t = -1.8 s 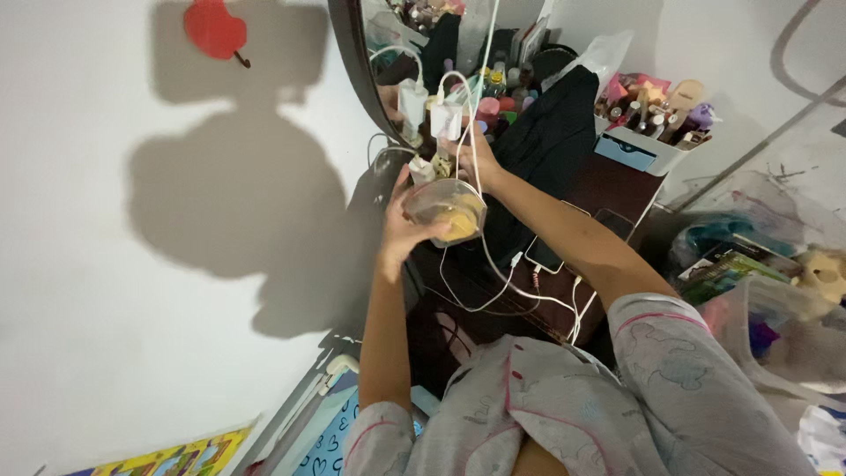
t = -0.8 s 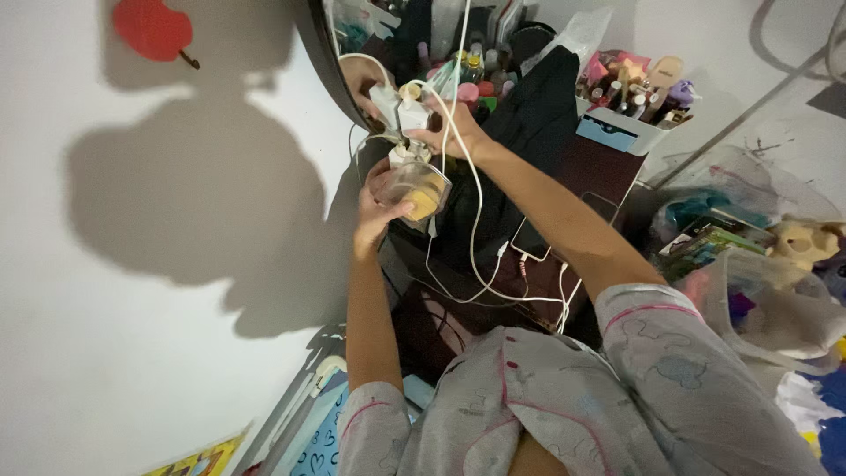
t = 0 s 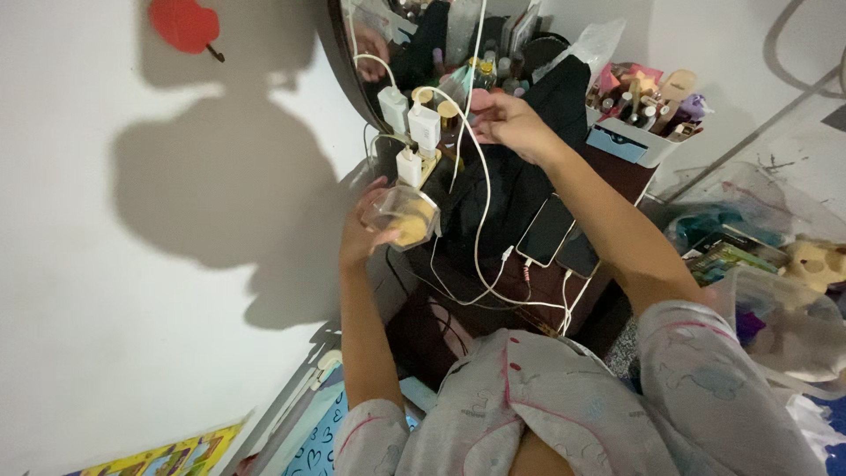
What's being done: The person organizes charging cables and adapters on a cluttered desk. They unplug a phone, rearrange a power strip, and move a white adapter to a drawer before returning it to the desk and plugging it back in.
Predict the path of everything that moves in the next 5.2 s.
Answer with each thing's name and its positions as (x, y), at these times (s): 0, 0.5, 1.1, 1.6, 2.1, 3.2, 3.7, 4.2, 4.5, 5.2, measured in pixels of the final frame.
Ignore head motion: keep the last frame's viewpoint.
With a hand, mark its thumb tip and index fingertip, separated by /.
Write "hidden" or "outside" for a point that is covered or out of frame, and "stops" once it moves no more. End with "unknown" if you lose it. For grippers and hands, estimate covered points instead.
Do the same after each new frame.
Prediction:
clear plastic container with yellow contents: (403, 217) (453, 270) (510, 289) (503, 283) (493, 284) (492, 287) (493, 288) (487, 288) (490, 287) (554, 270)
dark smartphone: (579, 251) (579, 251) (587, 235) (587, 237) (591, 237) (596, 240) (597, 234) (599, 234) (598, 234) (604, 228)
left hand: (403, 233)/(393, 192) (454, 295)/(446, 239) (524, 306)/(496, 263) (516, 301)/(491, 262) (504, 300)/(477, 261) (507, 302)/(479, 263) (507, 301)/(479, 264) (498, 301)/(472, 265) (502, 300)/(475, 263) (569, 293)/(544, 238)
right hand: (481, 128)/(472, 108) (569, 185)/(561, 171) (568, 250)/(606, 255) (595, 244)/(610, 238) (564, 275)/(598, 277) (582, 274)/(609, 269) (567, 253)/(624, 244) (574, 246)/(626, 242) (570, 245)/(623, 243) (595, 285)/(576, 241)

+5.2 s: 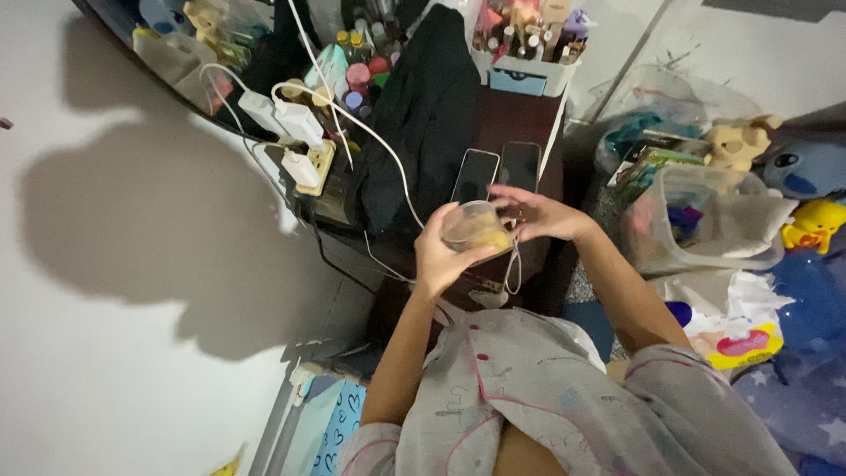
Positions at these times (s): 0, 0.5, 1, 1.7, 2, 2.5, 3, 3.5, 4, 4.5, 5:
clear plastic container with yellow contents: (476, 230) (513, 127) (503, 102) (491, 92) stops
left hand: (491, 250)/(455, 202) (477, 225)/(460, 193) (439, 239)/(434, 222) (415, 260)/(410, 245) (319, 226)/(312, 216) (316, 169)/(288, 159) (315, 169)/(282, 160) (325, 181)/(271, 172) (375, 279)/(346, 270) (430, 257)/(423, 244) (424, 247)/(422, 236)
right hand: (515, 234)/(489, 195) (522, 149)/(530, 114) (508, 84)/(525, 75) (487, 110)/(497, 80) (454, 90)/(455, 78) (290, 116)/(292, 100) (295, 121)/(309, 120) (332, 172)/(316, 144) (447, 247)/(438, 246) (461, 208)/(482, 206) (456, 200)/(497, 193)

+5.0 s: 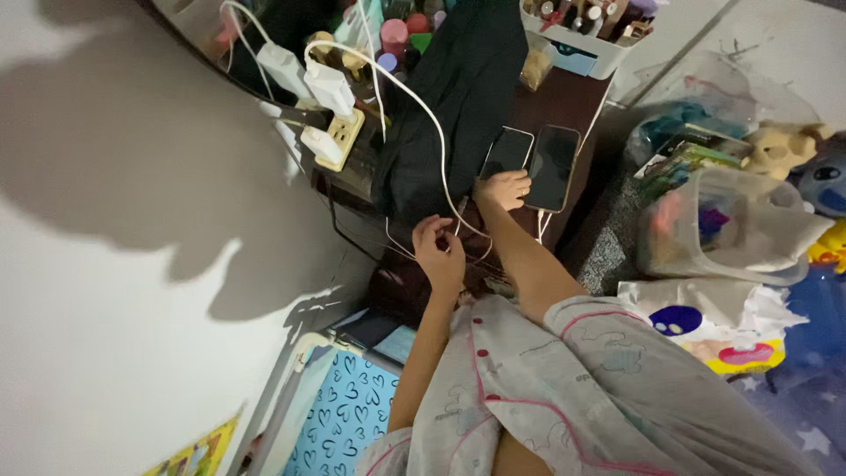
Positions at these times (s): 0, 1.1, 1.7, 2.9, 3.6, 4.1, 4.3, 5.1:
smartphone in cream case: (506, 156) (488, 146) (477, 154) (491, 150) (499, 152) (495, 158) (500, 161) (504, 165)
left hand: (446, 232)/(446, 221) (455, 234)/(457, 223) (457, 230)/(459, 221) (461, 221)/(463, 213) stops
right hand: (477, 178)/(522, 176) (464, 192)/(504, 138) (459, 200)/(494, 142) (464, 190)/(502, 138) (468, 187)/(505, 138) (466, 191)/(502, 140) (468, 191)/(506, 136) (475, 193)/(511, 139)

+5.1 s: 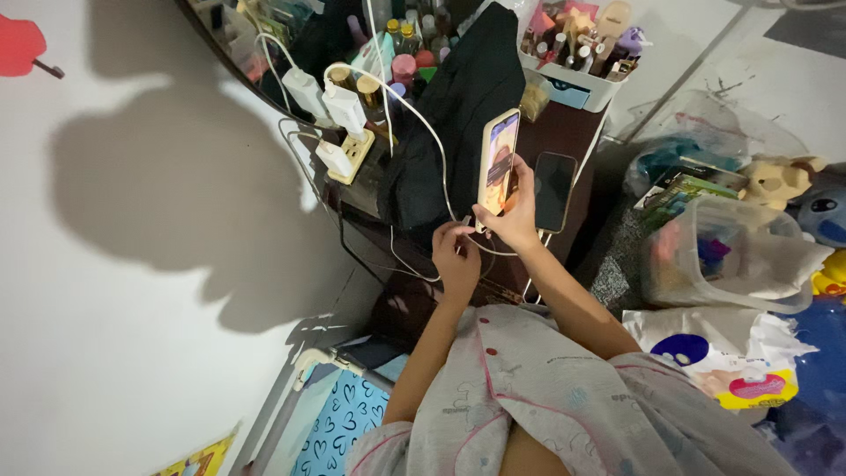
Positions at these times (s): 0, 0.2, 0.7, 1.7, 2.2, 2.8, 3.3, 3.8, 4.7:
large white charger with cable: (344, 107) (344, 107) (344, 107) (344, 107) (339, 102) (348, 99) (349, 96) (344, 99) (432, 91)
white plug adapter: (356, 127) (356, 127) (356, 127) (356, 127) (356, 125) (357, 123) (356, 121) (367, 118) (392, 110)
smartphone in cream case: (498, 164) (499, 164) (518, 172) (412, 244) stops
left hand: (467, 237)/(469, 229) (466, 238)/(469, 229) (464, 250)/(468, 241) (354, 163)/(319, 150) (351, 158)/(322, 143) (352, 156)/(321, 141) (358, 159)/(313, 143) (356, 161)/(328, 143) (362, 178)/(325, 163)
right hand: (476, 207)/(510, 157) (476, 208)/(511, 157) (500, 182)/(516, 180) (440, 139)/(435, 124) (338, 120)/(343, 106) (344, 112)/(348, 79) (344, 108)/(356, 84) (346, 111)/(344, 91) (451, 83)/(431, 73)

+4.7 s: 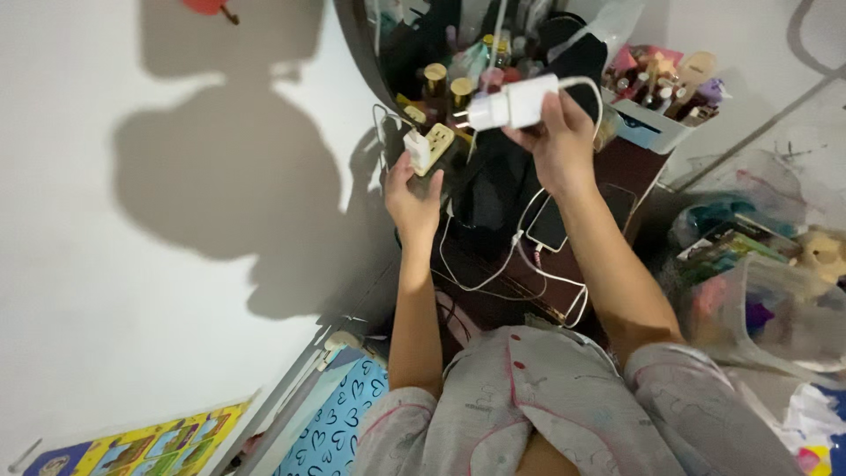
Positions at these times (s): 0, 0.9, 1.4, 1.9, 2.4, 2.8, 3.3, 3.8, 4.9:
large white charger with cable: (530, 100) (533, 165) (531, 171) (535, 149) (451, 107) (434, 108) (424, 112) stops
white plug adapter: (488, 112) (505, 176) (505, 178) (487, 165) (441, 133) (431, 130) stops
left hand: (440, 172)/(409, 152) (496, 190)/(488, 171) (494, 182)/(489, 175) (448, 185)/(422, 155) (429, 160)/(401, 131) (419, 165)/(405, 146) (429, 160)/(403, 144) (433, 161)/(395, 143) (436, 204)/(423, 175)
right hand: (552, 95)/(531, 85) (563, 164)/(531, 157) (558, 169)/(528, 164) (544, 152)/(544, 119) (442, 124)/(455, 89) (425, 125)/(432, 95) (421, 134)/(424, 94) (464, 165)/(452, 125) (662, 187)/(665, 180)

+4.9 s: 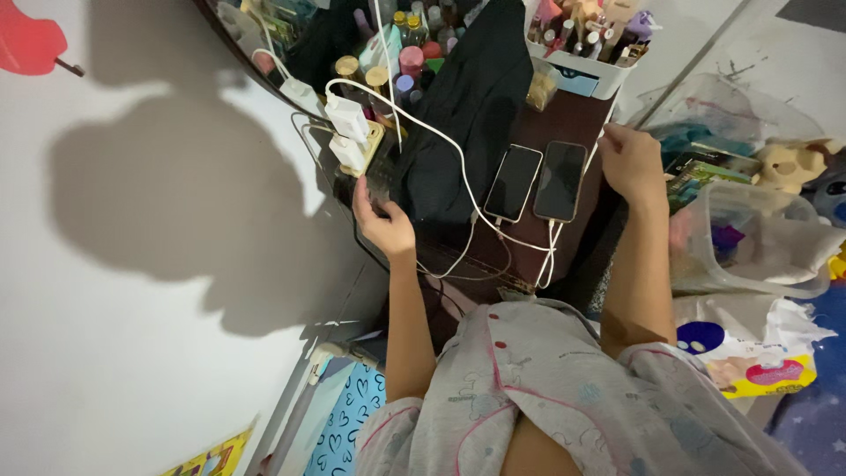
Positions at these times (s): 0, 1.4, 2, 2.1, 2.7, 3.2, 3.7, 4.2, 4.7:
large white charger with cable: (345, 115) (345, 115) (345, 115) (345, 115) (342, 111) (345, 113) (362, 84) (496, 162) (576, 189)
white plug adapter: (358, 132) (358, 132) (358, 132) (358, 132) (352, 130) (352, 124) (352, 117) (472, 191) (481, 244)
left hand: (380, 202)/(359, 176) (387, 200)/(382, 181) (434, 178)/(439, 173) (429, 176)/(433, 170) (362, 151)/(330, 132) (358, 149)/(330, 131) (366, 148)/(330, 131) (484, 203)/(460, 179) (496, 247)/(478, 229)
right hand: (602, 140)/(604, 132) (606, 157)/(611, 147) (690, 201)/(700, 189) (684, 195)/(694, 186) (356, 146)/(367, 104) (350, 131)/(354, 99) (362, 102)/(376, 64) (499, 154)/(503, 148) (588, 176)/(572, 182)

